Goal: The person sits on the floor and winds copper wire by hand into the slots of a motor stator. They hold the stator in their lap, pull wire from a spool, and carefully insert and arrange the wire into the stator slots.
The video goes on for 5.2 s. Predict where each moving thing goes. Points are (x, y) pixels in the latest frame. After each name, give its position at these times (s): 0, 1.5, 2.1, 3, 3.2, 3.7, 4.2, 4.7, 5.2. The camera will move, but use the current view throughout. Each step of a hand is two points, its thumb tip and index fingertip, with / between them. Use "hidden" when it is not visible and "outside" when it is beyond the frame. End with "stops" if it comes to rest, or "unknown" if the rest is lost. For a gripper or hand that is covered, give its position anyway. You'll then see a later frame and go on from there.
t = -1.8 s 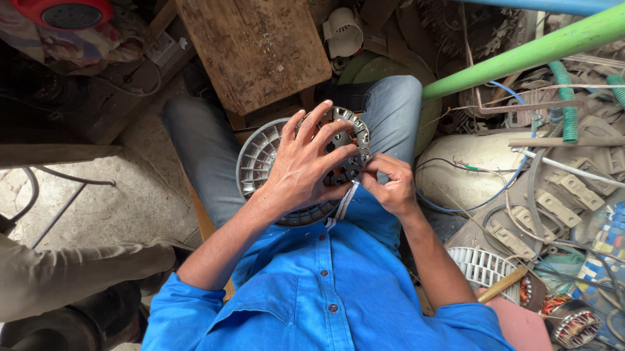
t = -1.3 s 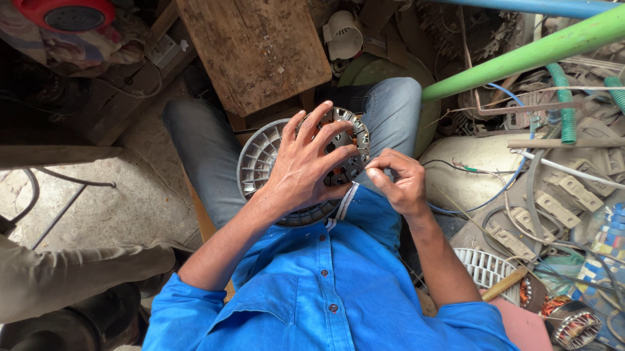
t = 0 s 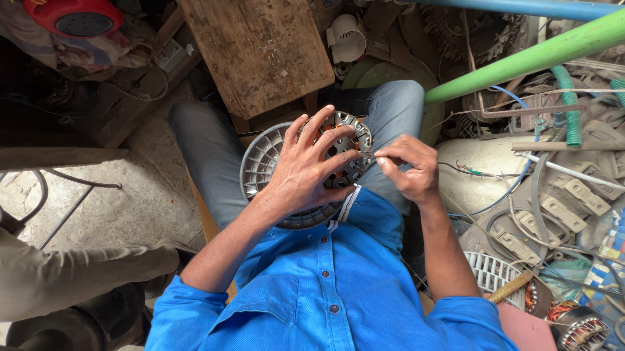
thin copper wire: (374, 157) (355, 156) (369, 148) (366, 171) (366, 174) (370, 173) (353, 147) (363, 147) (375, 153)
left hand: (351, 190)/(356, 155) (351, 190)/(348, 151) (350, 192)/(356, 156) (347, 190)/(355, 156) (348, 191)/(358, 155) (351, 191)/(355, 155) (351, 188)/(342, 150) (350, 190)/(359, 153) (351, 190)/(356, 153)
right hand: (380, 158)/(378, 153) (356, 157)/(358, 155) (373, 148)/(374, 143) (357, 164)/(348, 151) (366, 178)/(362, 170) (376, 176)/(376, 170) (357, 149)/(358, 142) (365, 148)/(371, 144) (378, 155)/(379, 151)

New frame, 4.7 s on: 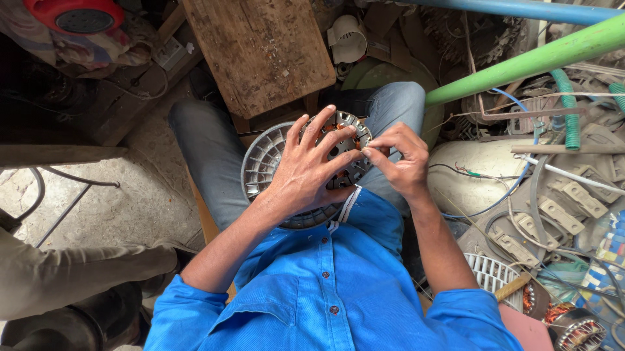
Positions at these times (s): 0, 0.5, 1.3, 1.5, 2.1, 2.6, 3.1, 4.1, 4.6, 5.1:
thin copper wire: (363, 148) (375, 154) (369, 173) (367, 172) (369, 170) (361, 151) (373, 141) (361, 141) (365, 147) (389, 152)
right hand: (366, 149)/(372, 145) (378, 157)/(379, 152) (353, 166)/(350, 153) (368, 176)/(369, 173) (372, 171)/(376, 168) (361, 153)/(367, 149) (371, 144)/(374, 132) (338, 141)/(339, 124) (348, 137)/(345, 127) (404, 126)/(399, 117)

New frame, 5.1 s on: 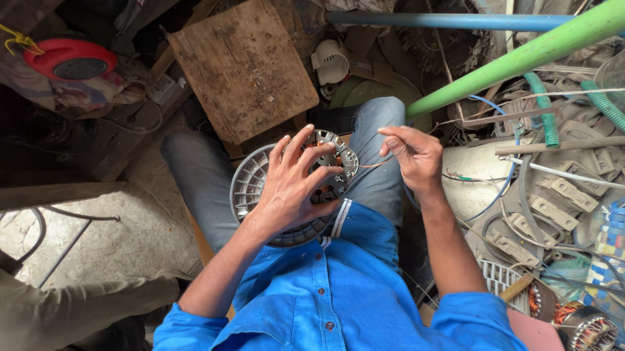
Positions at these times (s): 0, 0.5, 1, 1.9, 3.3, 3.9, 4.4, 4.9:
thin copper wire: (376, 164) (416, 166) (408, 169) (364, 168) (358, 184) (355, 184) (354, 178) (352, 188)
right hand: (387, 138)/(381, 130) (447, 155)/(449, 142) (417, 219)/(435, 154) (368, 167)/(367, 163) (363, 189)/(361, 183) (342, 182)/(339, 176) (334, 163)/(334, 167) (357, 193)/(356, 188)

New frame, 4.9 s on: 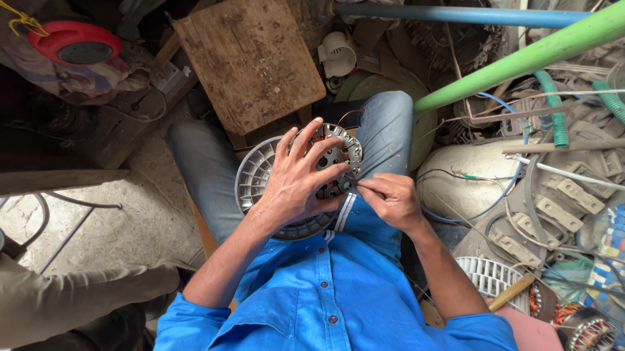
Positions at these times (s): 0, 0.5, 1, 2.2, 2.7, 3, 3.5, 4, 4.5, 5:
thin copper wire: (356, 183) (350, 181) (350, 155) (365, 166) (360, 181) (360, 180) (346, 155) (368, 159) (365, 170) (362, 182)
right hand: (361, 188)/(361, 183) (355, 183)/(357, 179) (354, 158)/(356, 150) (361, 165)/(357, 161) (360, 186)/(362, 184) (364, 183)/(365, 181) (350, 157)/(355, 153) (372, 160)/(372, 156) (356, 169)/(349, 160) (365, 184)/(365, 181)

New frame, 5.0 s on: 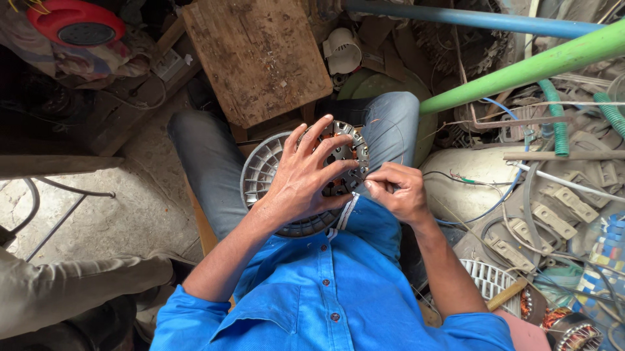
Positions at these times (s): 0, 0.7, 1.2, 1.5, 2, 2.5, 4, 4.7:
thin copper wire: (365, 181) (357, 159) (363, 156) (369, 159) (360, 181) stops
right hand: (368, 184)/(368, 181) (355, 164)/(359, 162) (367, 158)/(369, 153) (372, 163)/(371, 157) (346, 180)/(343, 173) (368, 183)/(367, 178) (351, 173)/(347, 161) (368, 184)/(368, 178)

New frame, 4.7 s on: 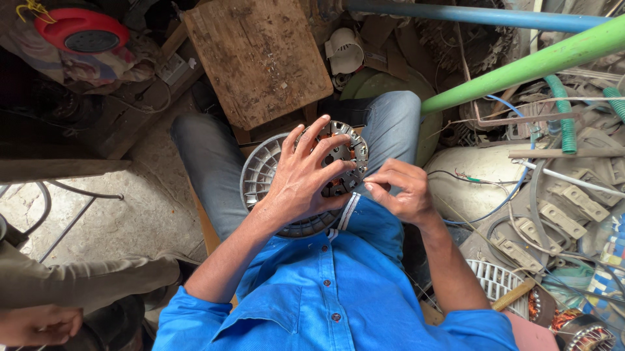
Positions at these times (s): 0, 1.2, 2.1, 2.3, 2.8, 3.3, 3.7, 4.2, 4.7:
thin copper wire: (364, 182) (367, 155) (364, 175) (365, 177) (364, 182) (362, 177) (354, 160) (362, 152) (371, 160)
left hand: (344, 200)/(350, 168) (348, 197)/(355, 163) (342, 199)/(354, 163) (345, 198)/(355, 152) (347, 198)/(353, 141) (348, 195)/(352, 147) (348, 198)/(349, 150) (348, 198)/(355, 162) (347, 198)/(353, 164)
right hand: (369, 185)/(368, 179) (371, 155)/(373, 152) (362, 181)/(361, 178) (369, 181)/(369, 176) (371, 186)/(369, 181) (364, 179)/(369, 177) (354, 162)/(358, 158) (364, 153)/(369, 149) (372, 161)/(374, 161)

